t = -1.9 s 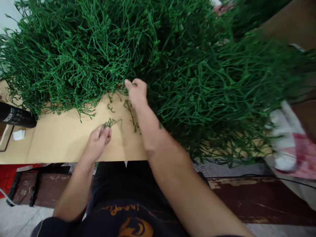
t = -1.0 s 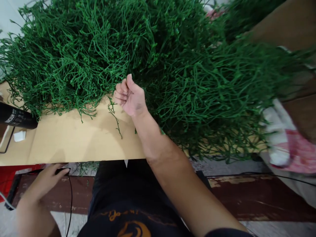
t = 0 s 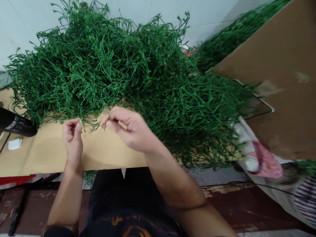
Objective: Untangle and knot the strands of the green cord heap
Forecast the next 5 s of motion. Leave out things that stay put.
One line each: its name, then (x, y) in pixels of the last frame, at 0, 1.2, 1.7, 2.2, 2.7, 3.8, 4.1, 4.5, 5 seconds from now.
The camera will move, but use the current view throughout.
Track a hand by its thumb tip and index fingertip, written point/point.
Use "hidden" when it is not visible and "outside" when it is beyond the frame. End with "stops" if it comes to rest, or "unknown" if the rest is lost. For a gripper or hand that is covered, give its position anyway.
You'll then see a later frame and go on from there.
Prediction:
small tangle of green cords: hidden hidden hidden (114, 100) (132, 115) (123, 136) (123, 131) (114, 128) (117, 130)
left hand: (81, 124)/(79, 122) (73, 130)/(74, 127) (102, 120)/(102, 118) (100, 118)/(98, 112) (105, 115)/(102, 102) (121, 123)/(121, 125) (128, 122)/(127, 127) (113, 113)/(115, 117) (114, 116)/(117, 121)
right hand: (108, 121)/(104, 128) (88, 176)/(91, 175) (116, 110)/(122, 99) (113, 102)/(114, 105) (139, 131)/(137, 134) (139, 148)/(132, 145) (124, 126)/(123, 120) (121, 134)/(125, 141) (124, 139)/(127, 148)

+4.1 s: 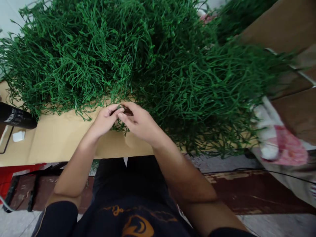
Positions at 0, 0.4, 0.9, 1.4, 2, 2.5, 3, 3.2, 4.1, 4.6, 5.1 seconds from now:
small tangle of green cords: (120, 120) (112, 117) (115, 119) (119, 116) (118, 113) (112, 110) (116, 105) (115, 105) (93, 93) (95, 92) (106, 100)
left hand: (126, 110)/(125, 115) (111, 101)/(113, 105) (112, 105)/(115, 109) (116, 104)/(113, 106) (110, 101)/(110, 105) (103, 100)/(104, 102) (108, 93)/(112, 92) (107, 93)/(112, 93) (92, 89)/(95, 76) (90, 87)/(90, 81) (102, 90)/(104, 88)
right hand: (121, 114)/(120, 108) (119, 123)/(123, 130) (122, 128)/(126, 137) (119, 125)/(127, 124) (126, 119)/(128, 130) (173, 122)/(168, 131) (120, 114)/(122, 106) (120, 114)/(122, 112) (103, 151)/(108, 125) (110, 173)/(109, 146) (122, 118)/(121, 111)

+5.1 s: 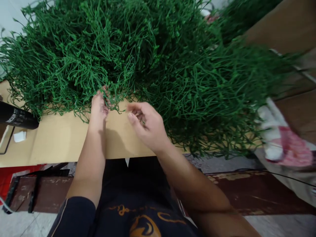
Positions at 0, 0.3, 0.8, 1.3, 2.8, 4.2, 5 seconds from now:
small tangle of green cords: (109, 100) (117, 103) (128, 97) (124, 100) (118, 105) (122, 101) (124, 103)
left hand: (104, 90)/(106, 88) (111, 93)/(115, 93) (119, 93)/(124, 89) (118, 89)/(124, 91) (113, 91)/(116, 94) (120, 91)/(124, 93) (125, 91)/(125, 96)
right hand: (127, 118)/(125, 111) (115, 114)/(118, 110) (135, 99)/(131, 104) (126, 105)/(130, 112) unknown

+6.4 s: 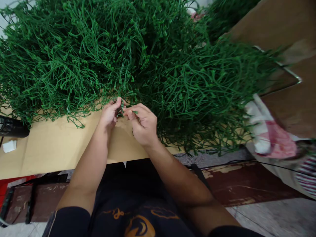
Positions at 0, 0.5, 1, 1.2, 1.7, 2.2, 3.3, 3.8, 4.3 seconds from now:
small tangle of green cords: (120, 110) (112, 105) (119, 108) (122, 105) (119, 103) (104, 103) (121, 105) (116, 107) hidden
left hand: (122, 95)/(123, 103) (108, 92)/(110, 99) (129, 101)/(123, 107) (129, 107)/(123, 109) (112, 93)/(118, 99) (101, 93)/(105, 97) (117, 95)/(126, 93) (109, 95)/(114, 98) unknown
right hand: (128, 111)/(124, 120) (143, 117)/(133, 128) (188, 94)/(167, 88) (130, 103)/(123, 99) (130, 100)/(127, 105) (110, 140)/(110, 146) (119, 109)/(122, 108) (118, 122)/(119, 129) (127, 134)/(130, 144)

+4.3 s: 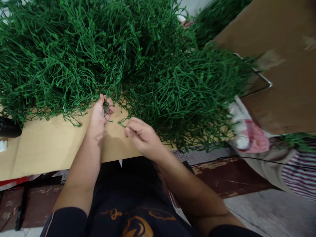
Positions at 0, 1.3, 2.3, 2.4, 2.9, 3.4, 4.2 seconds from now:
large tangle of green cords: hidden (118, 95) (120, 93) (123, 86) (133, 85) (143, 94) (133, 106)
right hand: (125, 131)/(128, 141) (153, 83)/(154, 86) (122, 91)/(127, 92) (126, 89)/(131, 91) (135, 89)/(142, 90) (154, 84)/(156, 82) (133, 105)/(129, 106)

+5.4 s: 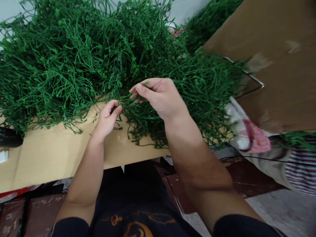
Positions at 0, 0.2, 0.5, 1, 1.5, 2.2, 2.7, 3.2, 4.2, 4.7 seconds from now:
large tangle of green cords: (125, 107) (129, 111) (127, 118) (120, 124) (121, 126) (124, 128) (123, 129) (125, 130) (124, 129) (122, 130)
left hand: (123, 106)/(119, 110) (129, 109)/(125, 114) (126, 104)/(124, 108) (123, 100)/(122, 105) (120, 102)/(117, 104) (115, 105)/(117, 108) (117, 103)/(115, 104) (121, 107)/(120, 108) (121, 101)/(122, 105) (113, 98)/(119, 104)
right hand: (132, 84)/(131, 94) (134, 76)/(135, 89) (127, 67)/(129, 81) (133, 48)/(133, 62) unknown

